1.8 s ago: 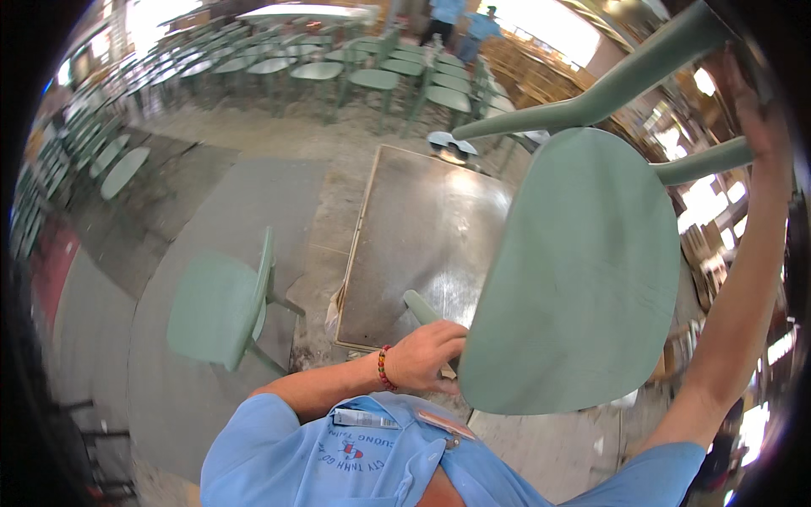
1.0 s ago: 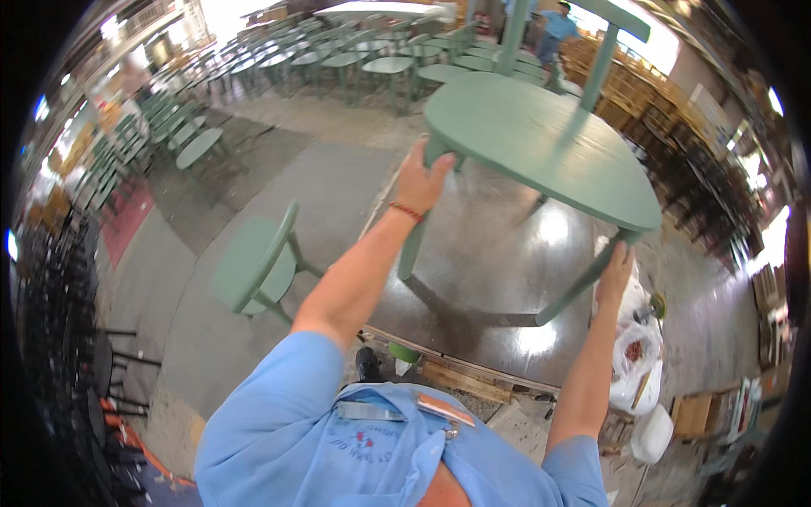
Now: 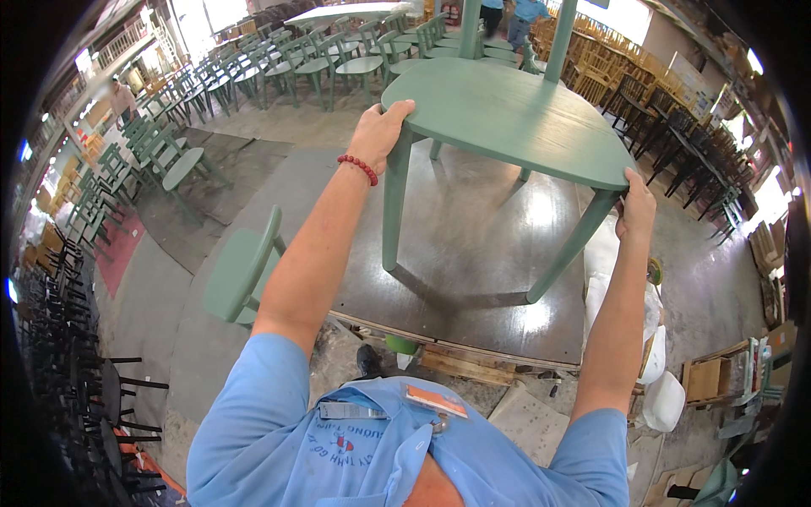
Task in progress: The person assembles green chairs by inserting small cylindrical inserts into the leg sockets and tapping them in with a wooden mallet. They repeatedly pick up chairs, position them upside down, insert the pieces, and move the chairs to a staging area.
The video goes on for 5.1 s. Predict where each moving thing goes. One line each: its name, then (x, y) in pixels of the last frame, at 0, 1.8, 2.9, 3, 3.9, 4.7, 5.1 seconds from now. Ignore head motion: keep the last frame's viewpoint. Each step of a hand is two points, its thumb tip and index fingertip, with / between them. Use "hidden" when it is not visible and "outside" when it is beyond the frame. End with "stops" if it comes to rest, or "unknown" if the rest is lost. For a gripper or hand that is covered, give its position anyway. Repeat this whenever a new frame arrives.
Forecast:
green wooden chair: (507, 124) (589, 478) (687, 399) (686, 399) (684, 385) stops
small wooden-handled paintbrush: (581, 375) (581, 375) (581, 375) (581, 375) (573, 371) (726, 400) (733, 378)
right hand: (628, 168)/(620, 171) outside outside outside (628, 476)/(625, 474) (729, 397)/(724, 390) (734, 377)/(731, 369)

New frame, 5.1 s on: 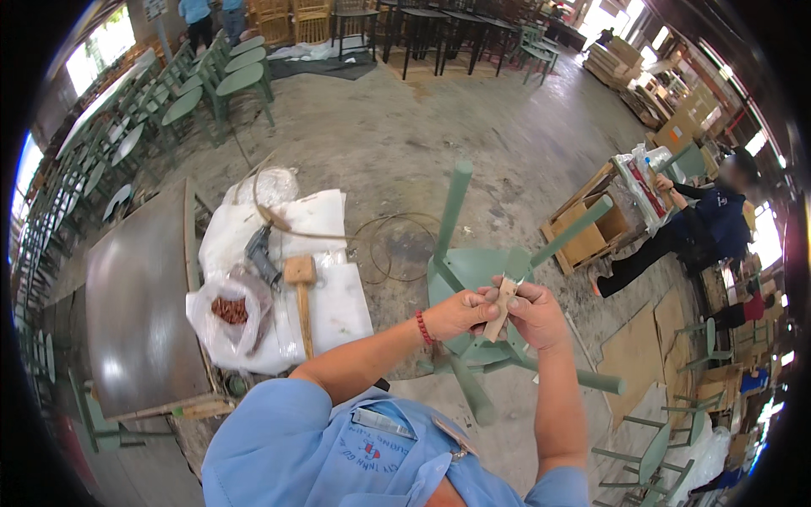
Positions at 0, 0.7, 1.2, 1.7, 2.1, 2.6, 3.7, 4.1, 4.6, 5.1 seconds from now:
green wooden chair: (476, 292) (476, 287) (477, 283) (477, 279) (490, 268) (492, 252) (497, 272) (503, 306) (523, 338) (517, 332)
small wooden-handled paintbrush: (501, 308) (485, 171) (491, 172) (512, 212) (624, 228) (617, 209) (655, 297) (637, 422) (623, 403) (625, 410)
left hand: (498, 305)/(495, 327) (472, 200)/(463, 178) (473, 203)/(464, 182) (470, 203)/(465, 183) (473, 205)/(466, 193) (468, 207)/(463, 193) (466, 194)/(460, 187) (449, 288)/(457, 273) (474, 408)/(476, 389) (473, 406)/(474, 388)
right hand: (511, 298)/(498, 280) (502, 183)/(491, 167) (501, 189)/(499, 178) (516, 231)/(520, 220) (621, 243)/(628, 237) (622, 222)/(621, 216) (647, 310)/(654, 307) (627, 431)/(633, 427) (616, 407)/(623, 397) (618, 413)/(625, 401)

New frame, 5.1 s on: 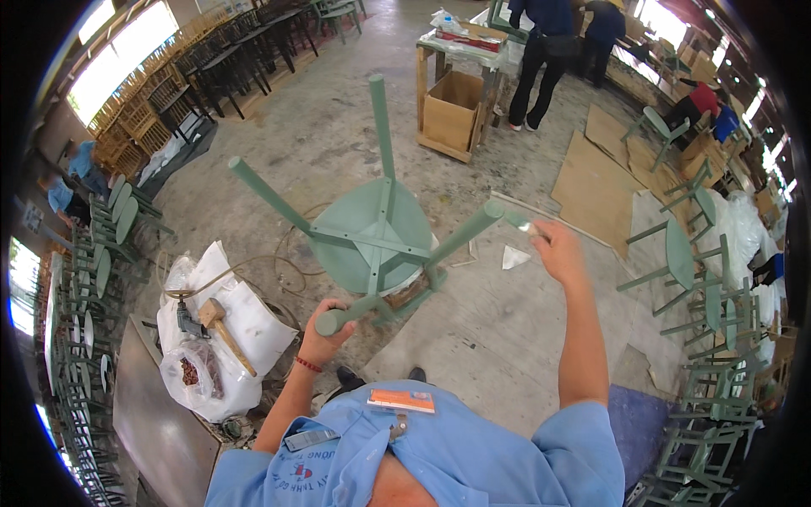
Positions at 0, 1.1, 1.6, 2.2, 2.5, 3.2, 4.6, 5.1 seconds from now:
small wooden-handled paintbrush: (530, 229) (351, 338) (363, 340) (297, 324) (243, 406) (231, 439) hidden hidden
wooden mallet: (223, 331) (223, 331) (223, 331) (223, 331) (223, 331) (230, 325) (378, 380) (424, 371)
left hand: (355, 324)/(345, 309) (365, 320)/(354, 301) (371, 321)/(357, 299) (327, 356)/(324, 341) (266, 401)/(279, 398) (251, 432)/(254, 440) (207, 360)/(207, 360) (181, 362)/(185, 359)
right hand: (532, 238)/(533, 221) (374, 339)/(370, 318) (382, 341)/(377, 321) (320, 330)/(312, 303) (278, 397)/(263, 381) (260, 347)/(265, 330) (404, 399)/(413, 397) (444, 408)/(452, 410)

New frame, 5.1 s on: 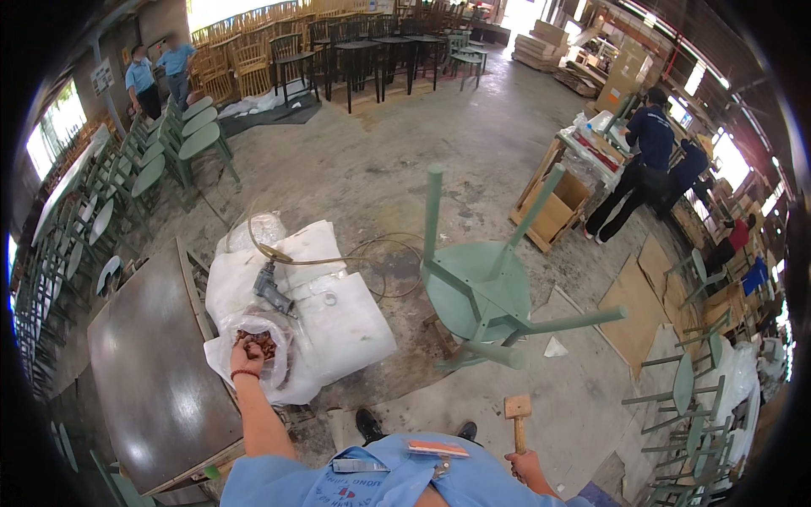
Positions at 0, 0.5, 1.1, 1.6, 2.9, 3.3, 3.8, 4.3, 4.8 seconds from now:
wooden mallet: (518, 421) (562, 381) (602, 342) (661, 334) (661, 329) (661, 329) (655, 334) (718, 296) (661, 287)
small brown cylindrical insert: hidden hidden hidden (636, 371) (624, 309) stops
left hand: (236, 328)/(245, 327) (382, 414)/(387, 411) (578, 390)/(572, 379) (619, 377)/(620, 366) (609, 309)/(608, 303) (607, 307)/(605, 302) (583, 318)/(585, 323) (589, 314)/(590, 318) (636, 301)/(638, 311)
right hand: (505, 457)/(511, 460) (549, 411)/(554, 410) (577, 384)/(582, 379) (629, 369)/(629, 366) (654, 357)/(651, 340) (658, 354)/(655, 337) (660, 354)/(660, 338) (693, 335)/(698, 313) (653, 326)/(653, 311)

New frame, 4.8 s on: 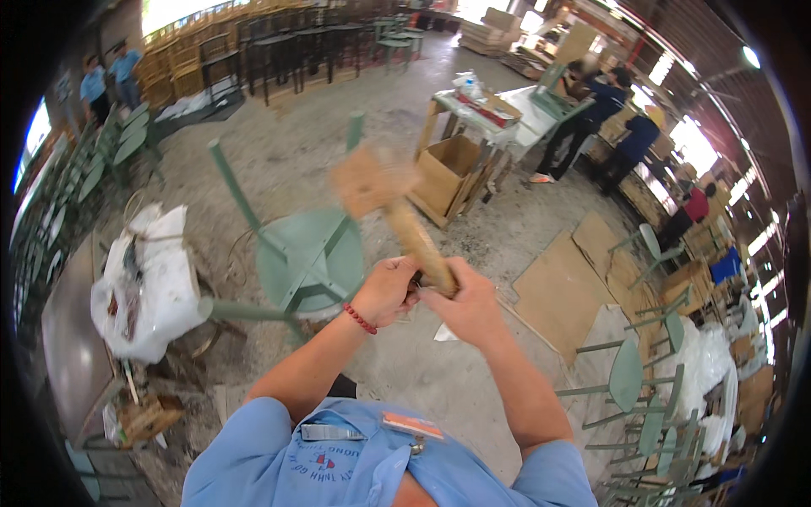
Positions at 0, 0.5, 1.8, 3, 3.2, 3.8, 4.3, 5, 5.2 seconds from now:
wooden mallet: (400, 218) (361, 158) (456, 202) (426, 144) (398, 150) (408, 148) (391, 123) (386, 108) (379, 110)
left hand: (417, 254)/(426, 270) (398, 182)/(399, 190) (315, 174)/(318, 178) (353, 112)/(354, 114) (337, 114)/(345, 109) (354, 110)/(359, 114) (360, 115)/(368, 116) stops
right hand: (430, 290)/(439, 267) (406, 193)/(406, 171) (449, 234)/(455, 239) (408, 169)/(409, 178) (388, 181)/(389, 189) (395, 182)/(400, 186) (395, 149)/(399, 149) (397, 126)/(408, 121) (396, 125)/(405, 118)

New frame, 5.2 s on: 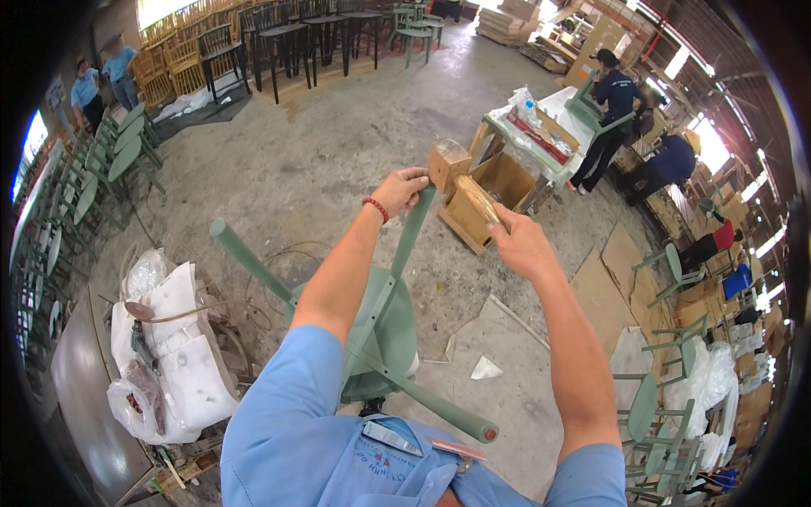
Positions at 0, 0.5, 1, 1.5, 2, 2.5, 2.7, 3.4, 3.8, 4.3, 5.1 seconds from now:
wooden mallet: (468, 190) (565, 64) (559, 300) outside outside (544, 493) (542, 494) (596, 481) (596, 491) (464, 503) (300, 323)
small brown cylindrical insert: (431, 179) (568, 437) (568, 437) (568, 437) (568, 437) (568, 437) (565, 435) hidden hidden outside (214, 311)
left hand: (429, 179)/(435, 175) (411, 185)/(416, 179) (389, 198)/(383, 190) (577, 356)/(570, 352) (557, 450)/(552, 447) (567, 440)/(565, 437) (562, 438)/(561, 436) (588, 499)/(584, 497) outside outside (216, 317)/(219, 305)
right hand: (497, 224)/(502, 204) (556, 140)/(558, 115) (557, 348)/(558, 337) outside outside (542, 497)/(541, 497) (541, 498)/(540, 499) (585, 496)/(582, 497) outside outside (310, 380)/(313, 383)

